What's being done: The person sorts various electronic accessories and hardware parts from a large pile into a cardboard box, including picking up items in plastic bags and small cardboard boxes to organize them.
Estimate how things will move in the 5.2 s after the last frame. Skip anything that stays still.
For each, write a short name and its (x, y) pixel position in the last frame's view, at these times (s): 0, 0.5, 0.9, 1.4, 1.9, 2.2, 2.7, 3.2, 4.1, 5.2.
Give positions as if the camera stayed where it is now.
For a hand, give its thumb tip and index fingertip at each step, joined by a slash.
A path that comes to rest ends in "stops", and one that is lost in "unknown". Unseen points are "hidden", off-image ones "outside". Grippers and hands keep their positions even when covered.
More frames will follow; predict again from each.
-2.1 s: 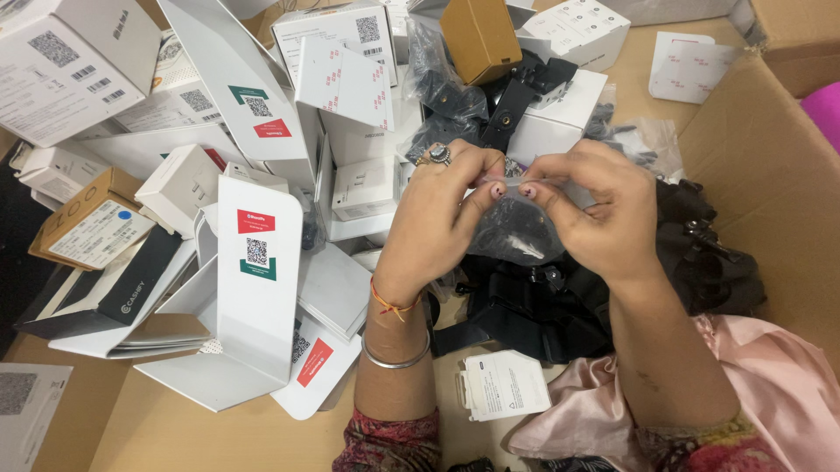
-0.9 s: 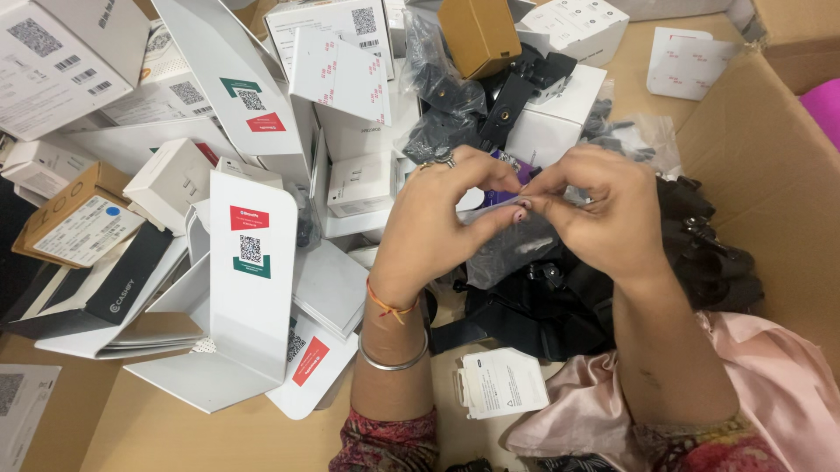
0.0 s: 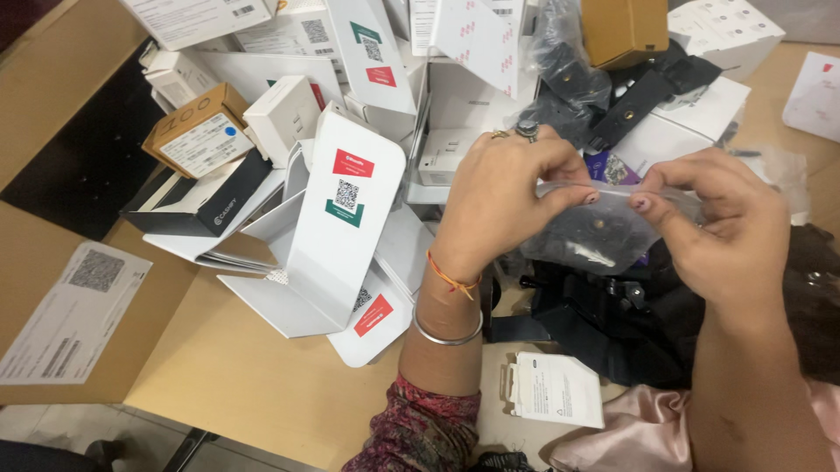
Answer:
clear zip bag with black parts: (597, 229) (598, 232) (600, 231) (623, 235) (644, 244) (648, 241) (652, 240) (665, 226) (645, 216) (640, 220)
left hand: (594, 194)/(570, 184) (594, 193)/(594, 176) (589, 192)/(598, 174) (613, 196)/(629, 176) (633, 205)/(645, 184) (654, 210)/(639, 187) (653, 206)/(644, 186) (654, 185)/(637, 173) (632, 185)/(603, 171) (648, 167)/(637, 152)
right hand: (637, 200)/(646, 184) (628, 193)/(643, 179) (626, 197)/(645, 190) (636, 202)/(649, 187) (643, 208)/(663, 194) (690, 193)/(715, 197) (715, 196)/(741, 187) (770, 191)/(791, 198) (722, 197)/(726, 185) (671, 209)/(682, 194)

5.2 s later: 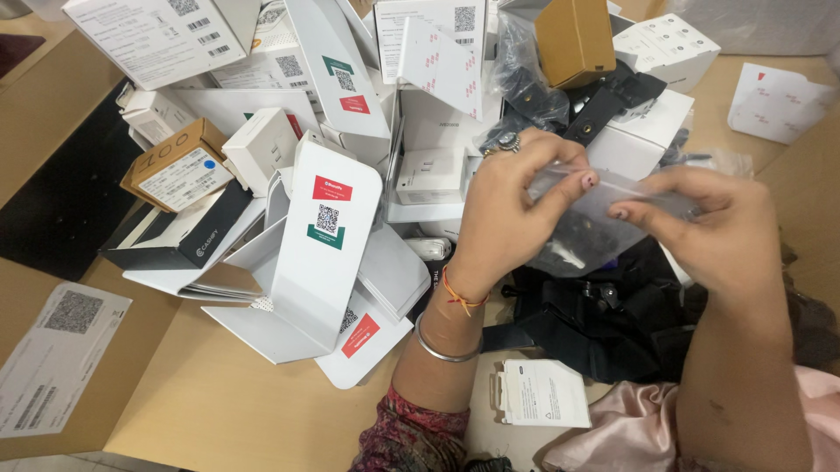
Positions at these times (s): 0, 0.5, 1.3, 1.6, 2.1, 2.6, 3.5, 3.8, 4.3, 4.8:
clear zip bag with black parts: (593, 226) (653, 182) outside outside outside outside hidden hidden hidden hidden
black head strap with phone clamp: (598, 110) (598, 110) (598, 110) (598, 110) (598, 110) (598, 110) (598, 110) (578, 118) (640, 113) (685, 85)
left hand: (591, 178)/(581, 165) (670, 205)/(629, 144) outside outside outside outside (541, 107)/(550, 107) (535, 125)/(544, 124) (551, 144)/(554, 137) (554, 152)/(554, 142)
right hand: (620, 213)/(629, 198) (706, 112)/(717, 114) outside outside outside outside (576, 167)/(600, 137) (541, 160)/(564, 113) (610, 157)/(646, 122) (650, 152)/(673, 118)

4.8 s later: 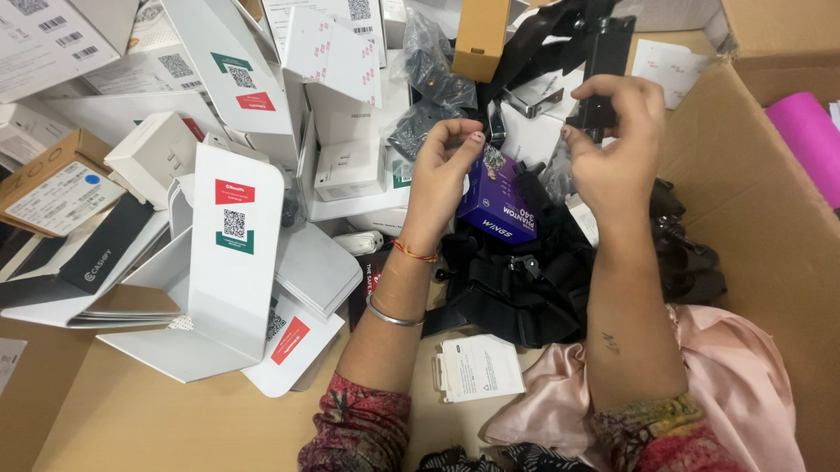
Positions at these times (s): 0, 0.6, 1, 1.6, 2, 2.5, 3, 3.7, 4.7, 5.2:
black head strap with phone clamp: (584, 66) (615, 67) (620, 53) (567, 80) (576, 58) (488, 107) (423, 125) (428, 132) (521, 108) (818, 95)
left hand: (480, 138)/(480, 128) (508, 157)/(500, 115) (504, 158)/(495, 123) (541, 138)/(501, 110) (502, 68)/(498, 73) (482, 108)/(434, 41) (408, 128)/(393, 91) (416, 142)/(384, 89) (527, 100)/(513, 72) outside
right hand: (564, 132)/(579, 98) (614, 113)/(632, 82) (660, 100)/(715, 59) (646, 149)/(657, 89) (626, 118)/(657, 71) (616, 99)/(563, 91) (542, 122)/(538, 111) (543, 126)/(535, 141) (621, 159)/(605, 132) outside

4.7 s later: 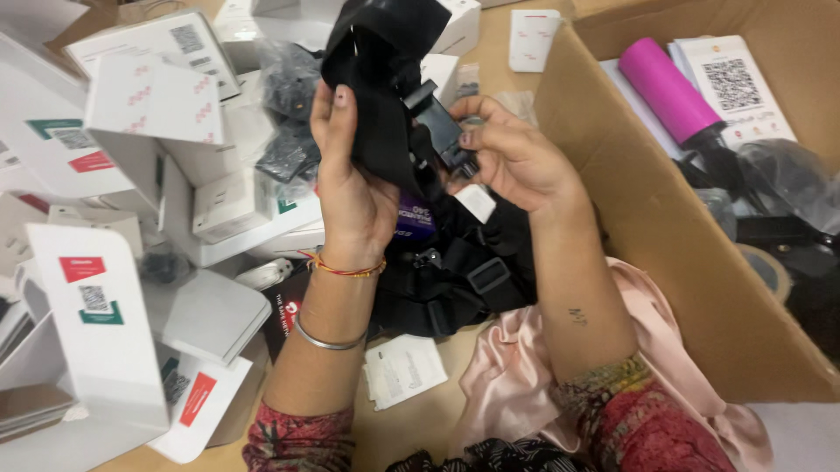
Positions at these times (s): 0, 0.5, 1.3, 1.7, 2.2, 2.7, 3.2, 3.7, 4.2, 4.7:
black head strap with phone clamp: (391, 98) (676, 20) (776, 210) stops
bent metal brackets: (390, 125) (390, 125) (390, 125) (390, 125) (390, 125) (376, 129) (403, 124) (401, 130) (373, 144) (380, 128)
left hand: (348, 102)/(339, 73) (695, 46)/outside (721, 87)/(729, 64) (586, 106)/(581, 66) (330, 118)/(329, 93) (328, 133)/(330, 108) (378, 154)/(345, 103) (402, 176)/(368, 110) (384, 166)/(371, 139) (404, 171)/(383, 161)
right hand: (468, 135)/(452, 111) (686, 49)/(662, 21) (771, 53)/(833, 30) (574, 72)/(600, 11) (411, 147)/(404, 125) (390, 127)/(384, 113) (424, 99)/(407, 83) (418, 112)/(427, 87) (388, 183)/(374, 122) (375, 171)/(377, 97)

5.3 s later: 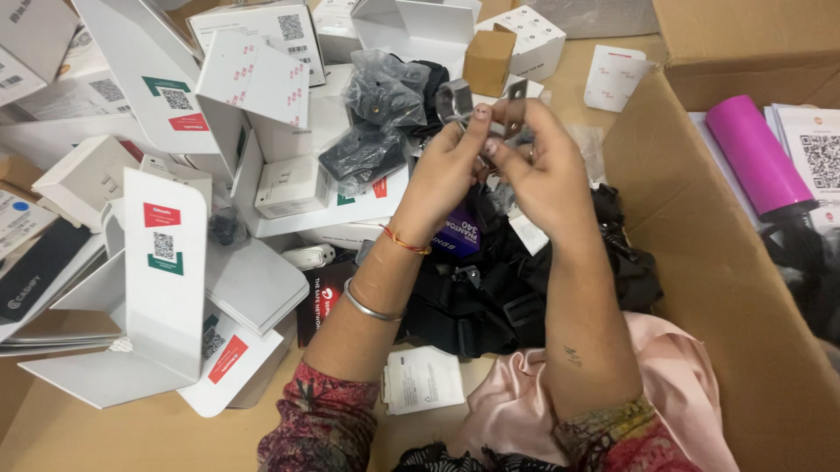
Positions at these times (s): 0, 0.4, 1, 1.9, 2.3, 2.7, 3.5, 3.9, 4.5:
bent metal brackets: (480, 108) (675, 89) hidden hidden hidden hidden hidden hidden hidden
black head strap with mount plate: (429, 92) (429, 92) (429, 92) (429, 92) (426, 94) (454, 110) (436, 174) (422, 171) (423, 159)
left hand: (481, 111)/(484, 151) (658, 126)/(624, 109) (665, 152)/(630, 110) (374, 121)/(368, 96) (360, 119)/(361, 97) (427, 146)/(420, 96) (441, 180)/(441, 153) (435, 171)/(431, 153) (424, 163)/(410, 124)
right hand: (488, 143)/(493, 111) (681, 94)/(696, 89) (771, 116)/(815, 100) (436, 162)/(447, 136) (434, 116)/(436, 98) (513, 99)/(508, 78) (462, 106)/(470, 107) (432, 136)/(445, 115) (435, 161)/(438, 149)

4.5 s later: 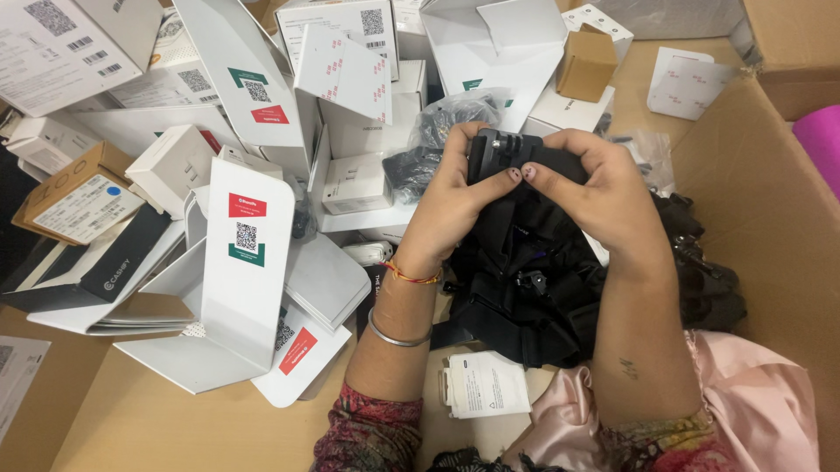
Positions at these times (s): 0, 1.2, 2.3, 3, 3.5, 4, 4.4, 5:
black head strap with mount plate: (518, 170) (548, 175) (498, 157) (506, 144) (478, 142) (484, 140) (515, 166) (530, 136)
left hand: (516, 174)/(500, 134) (531, 176)/(525, 146) (473, 136)/(487, 122) (470, 135)/(497, 121) (453, 123)/(484, 98) (470, 128)/(486, 104) (481, 133)/(461, 90) (501, 178)/(482, 132)
right hand: (527, 173)/(528, 159) (617, 127)/(562, 128) (515, 186)/(527, 138) (544, 128)/(556, 114) (506, 164)/(515, 164) (484, 194)/(494, 156) (551, 153)/(510, 125) (507, 177)/(527, 116)

